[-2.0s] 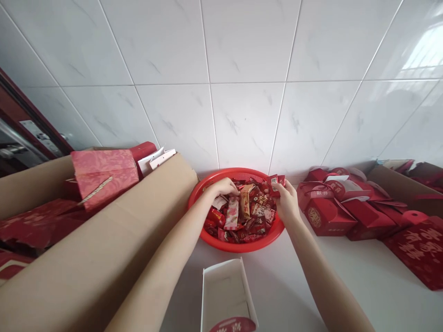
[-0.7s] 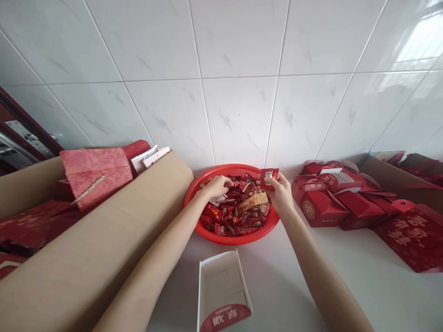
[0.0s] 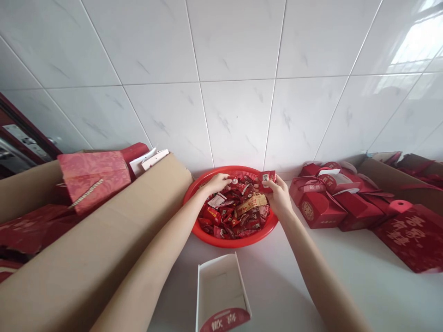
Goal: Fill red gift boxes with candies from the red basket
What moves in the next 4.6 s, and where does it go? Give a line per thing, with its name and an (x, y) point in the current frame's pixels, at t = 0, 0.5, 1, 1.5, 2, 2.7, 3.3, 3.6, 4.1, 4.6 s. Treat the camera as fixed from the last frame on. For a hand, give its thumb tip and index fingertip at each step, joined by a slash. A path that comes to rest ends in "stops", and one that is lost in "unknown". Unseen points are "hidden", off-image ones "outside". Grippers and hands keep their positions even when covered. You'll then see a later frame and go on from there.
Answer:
bunch of red candy packets with white label: (267, 180) (263, 179) (265, 178) (266, 178) (264, 180) (259, 178) (258, 178) (258, 177) (257, 178) (260, 181)
left hand: (233, 181)/(231, 185) (239, 177)/(241, 178) (240, 196)/(244, 188) (242, 193)/(244, 187) (243, 193)/(240, 194) (246, 181)/(243, 174) (215, 194)/(215, 191) (221, 204)/(223, 199) (234, 230)/(239, 225) (237, 217)/(235, 218)
right hand: (263, 181)/(266, 178) (257, 183)/(260, 177) (260, 181)/(261, 177) (259, 179)/(262, 176) (259, 180)/(261, 178) (259, 178)/(256, 174) (257, 180)/(257, 177) (258, 181)/(257, 177) (258, 181)/(258, 179) (254, 185)/(256, 182)

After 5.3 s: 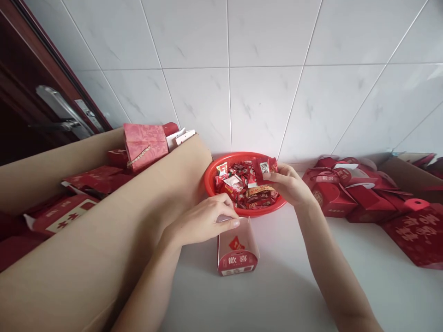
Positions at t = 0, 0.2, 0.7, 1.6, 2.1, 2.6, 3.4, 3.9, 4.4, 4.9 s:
red gift box with white interior and rounded flaps: (236, 249) (236, 249) (241, 246) (240, 245) (242, 248) (242, 245) (241, 244) (242, 245) (245, 252) (248, 254)
bunch of red candy packets with white label: (265, 170) (263, 185) (246, 234) (241, 242) (239, 246) (239, 246) (239, 246) hidden hidden hidden
left hand: (239, 223)/(234, 232) (229, 235)/(226, 238) (231, 263)/(249, 225) (228, 264)/(244, 220) (228, 266)/(244, 226) (226, 261)/(239, 218) (235, 241)/(239, 219) (243, 248)/(251, 226) (250, 250)/(258, 236) (251, 252)/(260, 237)
right hand: (264, 175)/(261, 170) (264, 196)/(259, 187) (256, 250)/(240, 238) (243, 246)/(233, 235) (246, 235)/(229, 239) (251, 227)/(229, 234) (258, 237)/(257, 243) (245, 246)/(245, 244) (244, 259)/(244, 262) (251, 271)/(247, 248)

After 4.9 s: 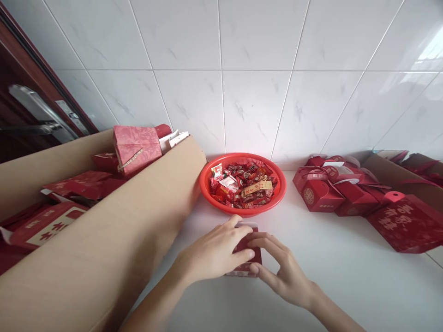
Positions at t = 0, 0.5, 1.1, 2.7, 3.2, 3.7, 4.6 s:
red gift box with white interior and rounded flaps: (246, 253) (247, 252) (258, 250) (312, 253) (337, 251) (373, 222) (387, 226)
left hand: (250, 250)/(257, 235) (238, 252)/(240, 255) (253, 246)/(255, 253) unknown
right hand: (251, 269)/(245, 247) (258, 245)/(256, 238) (262, 247)/(256, 243) (309, 243)/(321, 230) (333, 242)/(345, 225) (371, 214)/(385, 206) (303, 228)/(299, 218)

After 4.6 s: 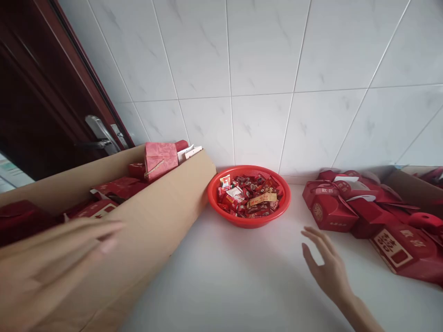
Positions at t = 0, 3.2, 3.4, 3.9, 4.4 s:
red floral gift pouch with calligraphy: hidden (219, 274) (240, 248) (253, 245) (240, 243)
right hand: (306, 243)/(302, 232) (305, 245)/(298, 247) (302, 247)/(295, 247) (276, 234)/(273, 232) (245, 225)/(250, 231)

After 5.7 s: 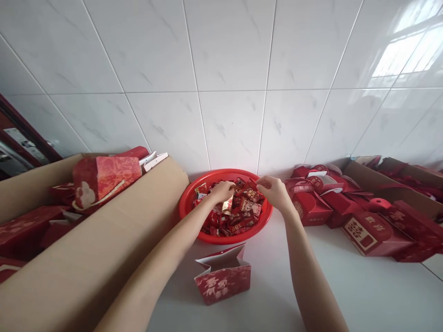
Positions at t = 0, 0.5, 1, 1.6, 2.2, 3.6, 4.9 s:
long gold candy packet: (228, 202) (219, 194) hidden hidden hidden hidden (222, 203)
bunch of shiny red-orange candies: hidden (233, 219) (252, 190) (245, 195) (248, 190) (248, 193) (245, 191)
left hand: (233, 192)/(238, 193) (224, 185)/(226, 188) (247, 205)/(249, 199) (236, 213)/(232, 204) (236, 206)/(238, 201) (242, 205)/(244, 204) (238, 190)/(240, 192)
right hand: (258, 187)/(255, 186) (231, 227)/(218, 212) (257, 184)/(251, 178) (252, 191)/(247, 188) (253, 189)/(248, 186) (251, 190)/(246, 188) (247, 188)/(248, 190)

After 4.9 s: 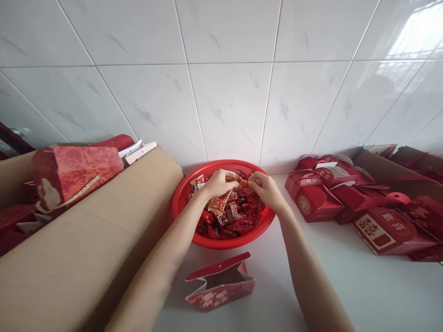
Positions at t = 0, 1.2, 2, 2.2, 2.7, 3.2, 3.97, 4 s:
long gold candy packet: (220, 199) (219, 199) (223, 193) (223, 195) (223, 195) (223, 196) (249, 185) (251, 183)
left hand: (239, 185)/(241, 187) (243, 186)/(234, 193) (248, 188)/(244, 189) (246, 187)/(243, 189) (242, 187)/(240, 190) (243, 183)/(241, 187) (247, 171)/(249, 174) (246, 171)/(249, 173)
right hand: (248, 182)/(249, 185) (247, 190)/(239, 182) (248, 181)/(251, 175) (247, 181)/(246, 180) (248, 181)/(247, 184) (248, 182)/(247, 184) (245, 180)/(244, 177) (247, 178)/(246, 177)

